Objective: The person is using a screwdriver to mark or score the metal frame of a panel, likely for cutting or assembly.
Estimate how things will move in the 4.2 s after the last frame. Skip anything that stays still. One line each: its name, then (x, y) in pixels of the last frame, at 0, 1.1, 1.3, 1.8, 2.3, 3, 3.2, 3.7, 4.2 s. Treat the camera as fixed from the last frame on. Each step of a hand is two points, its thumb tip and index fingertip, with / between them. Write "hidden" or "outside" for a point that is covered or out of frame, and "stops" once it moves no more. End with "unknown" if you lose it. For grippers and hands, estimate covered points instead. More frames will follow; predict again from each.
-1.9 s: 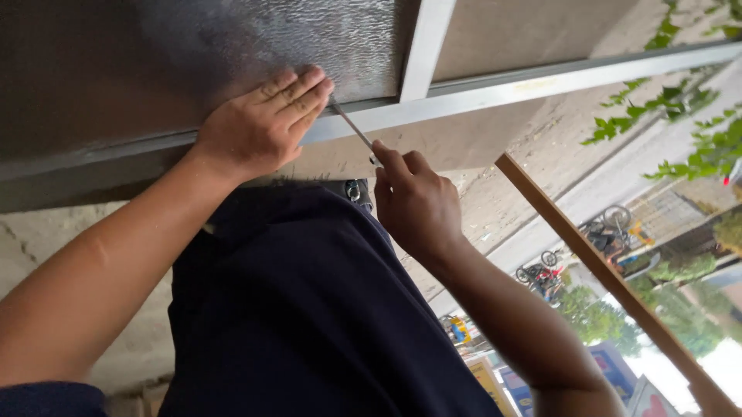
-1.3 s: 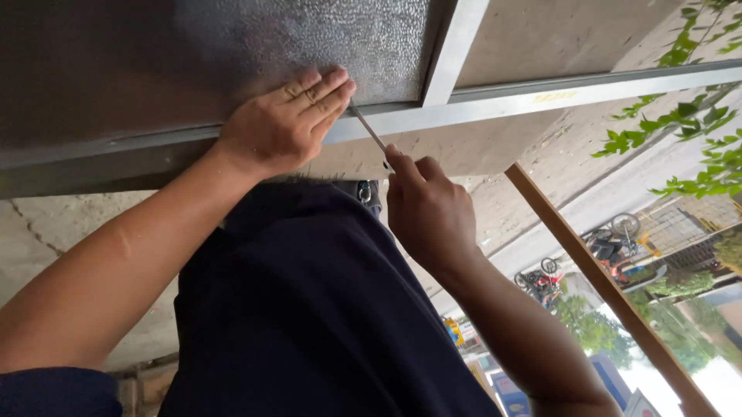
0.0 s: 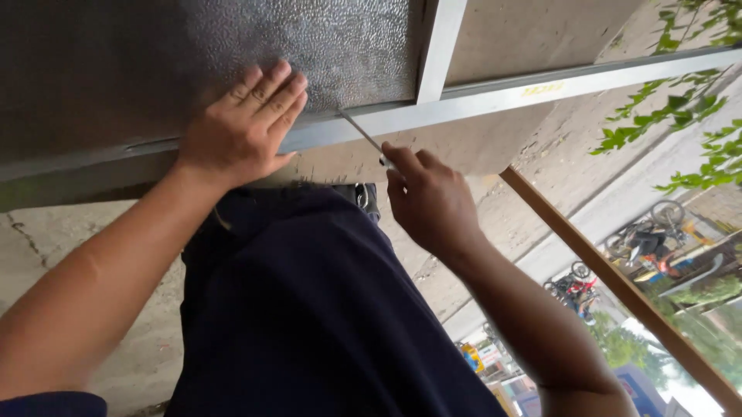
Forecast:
flathead screwdriver with clear and black handle: (385, 156) (374, 147) (384, 151) (441, 148) (464, 176) (414, 137) (414, 134) (412, 112) (400, 153)
left hand: (292, 147)/(306, 92) (291, 143)/(304, 97) (294, 146)/(307, 99) (294, 142)/(297, 101) (301, 147)/(289, 101) (294, 145)/(289, 105) (296, 143)/(291, 103) (301, 142)/(293, 103) (349, 33)/outside
right hand: (395, 174)/(384, 149) (385, 162)/(375, 141) (394, 168)/(384, 141) (458, 167)/(450, 145) (514, 200)/(513, 169) (446, 173)/(444, 178) (455, 168)/(442, 176) (435, 153)/(423, 160) (447, 189)/(430, 196)

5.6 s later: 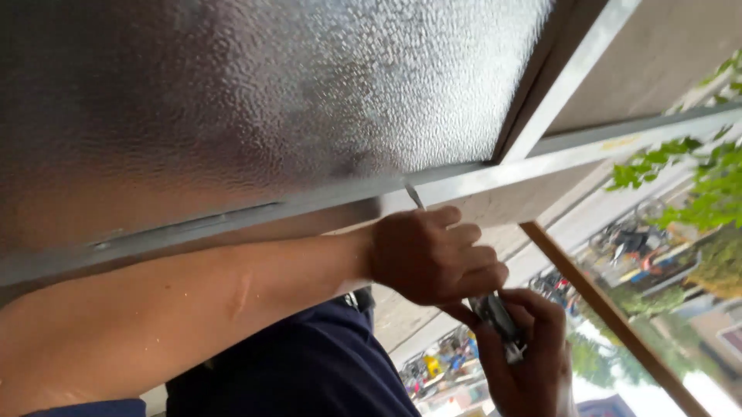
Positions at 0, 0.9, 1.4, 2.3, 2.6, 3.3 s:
flathead screwdriver with clear and black handle: (482, 303) (488, 293) (490, 281) (499, 290) (480, 279) (491, 276)
left hand: (499, 300)/(489, 269) (504, 334)/(499, 261) (518, 312)/(501, 249) (521, 313)/(509, 260) (513, 312)/(498, 248) (519, 304)/(505, 247)
right hand: (489, 330)/(512, 299) (491, 318)/(487, 270) (515, 305)/(492, 260) (516, 312)/(500, 264) (490, 293)/(478, 257) (509, 300)/(493, 251)

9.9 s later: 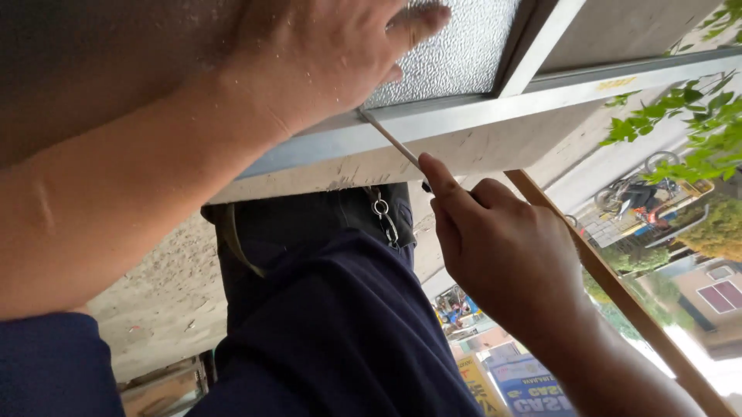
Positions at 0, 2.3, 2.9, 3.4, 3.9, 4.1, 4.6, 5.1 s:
flathead screwdriver with clear and black handle: (427, 176) (445, 232) (481, 216) (463, 204) (494, 182) (486, 175) (504, 162) (429, 205)
left hand: (388, 83)/(441, 10) (344, 10)/outside (346, 153)/(359, 124) (304, 170)/(292, 118) (302, 182)/(301, 85) (288, 172)/(298, 71) (274, 165)/(283, 67) (280, 187)/(300, 75)
right hand: (439, 203)/(424, 158) (454, 255)/(450, 222) (489, 229)/(488, 210) (469, 213)/(469, 197) (506, 205)/(501, 170) (500, 198)/(489, 167) (520, 180)/(505, 148) (440, 227)/(431, 187)

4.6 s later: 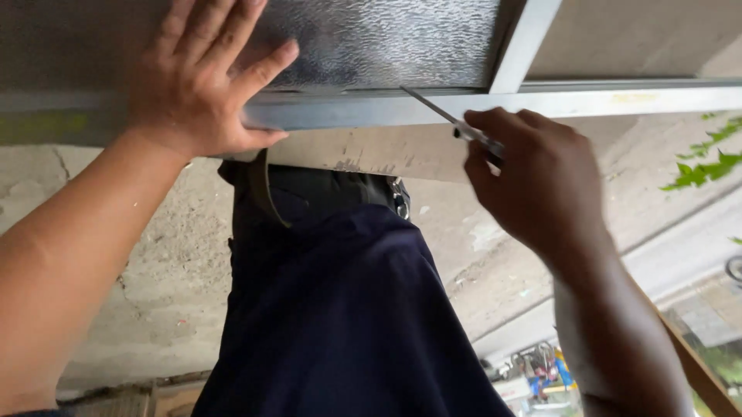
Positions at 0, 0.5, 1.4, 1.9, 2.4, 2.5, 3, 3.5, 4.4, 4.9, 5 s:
flathead screwdriver with clear and black handle: (464, 130) (398, 164) (368, 133) (380, 137) (340, 142) (362, 146) (366, 137) (372, 144) (352, 135) (363, 148) (358, 148)
left hand: (287, 129)/(298, 45) (285, 139)/(302, 42) (260, 122)/(296, 37) (272, 131)/(291, 34) (319, 95)/(352, 108) (334, 102)/(355, 109) (340, 95)/(362, 104) (338, 94)/(358, 108) (328, 90)/(350, 107) (328, 99)/(346, 113) (324, 95)/(345, 111)
right hand: (478, 147)/(466, 118) (408, 188)/(400, 146) (379, 156)/(386, 146) (391, 165)/(386, 123) (351, 171)/(344, 126) (364, 167)/(358, 123) (363, 152)/(356, 112) (369, 160)/(365, 126) (351, 154)/(336, 101) (365, 181)/(364, 121) (362, 180)/(358, 122)

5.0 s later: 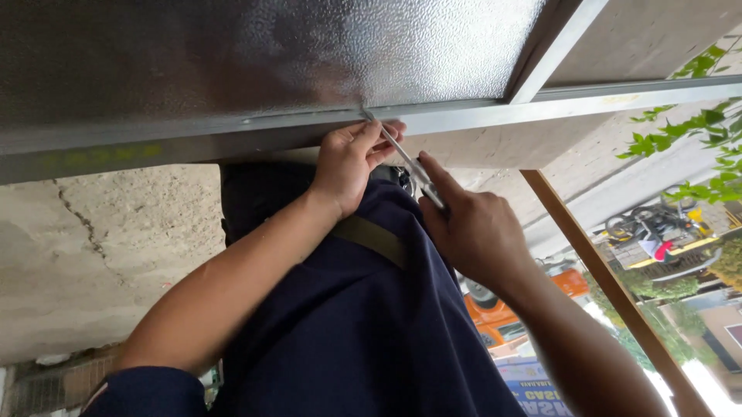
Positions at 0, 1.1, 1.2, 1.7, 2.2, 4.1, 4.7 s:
flathead screwdriver with clear and black handle: (416, 170) (413, 163) (415, 162) (409, 168) (402, 169) (474, 189) (446, 184)
left hand: (381, 119)/(397, 131) (375, 113)/(392, 126) (380, 112)/(395, 125) (377, 114)/(394, 124) (371, 114)/(388, 125) (416, 130)/(410, 133) (433, 66)/(497, 2)
right hand: (428, 203)/(423, 155) (416, 197)/(415, 154) (421, 199)/(423, 154) (417, 202)/(419, 155) (404, 198)/(409, 155) (539, 248)/(511, 207) (505, 220)/(473, 226)

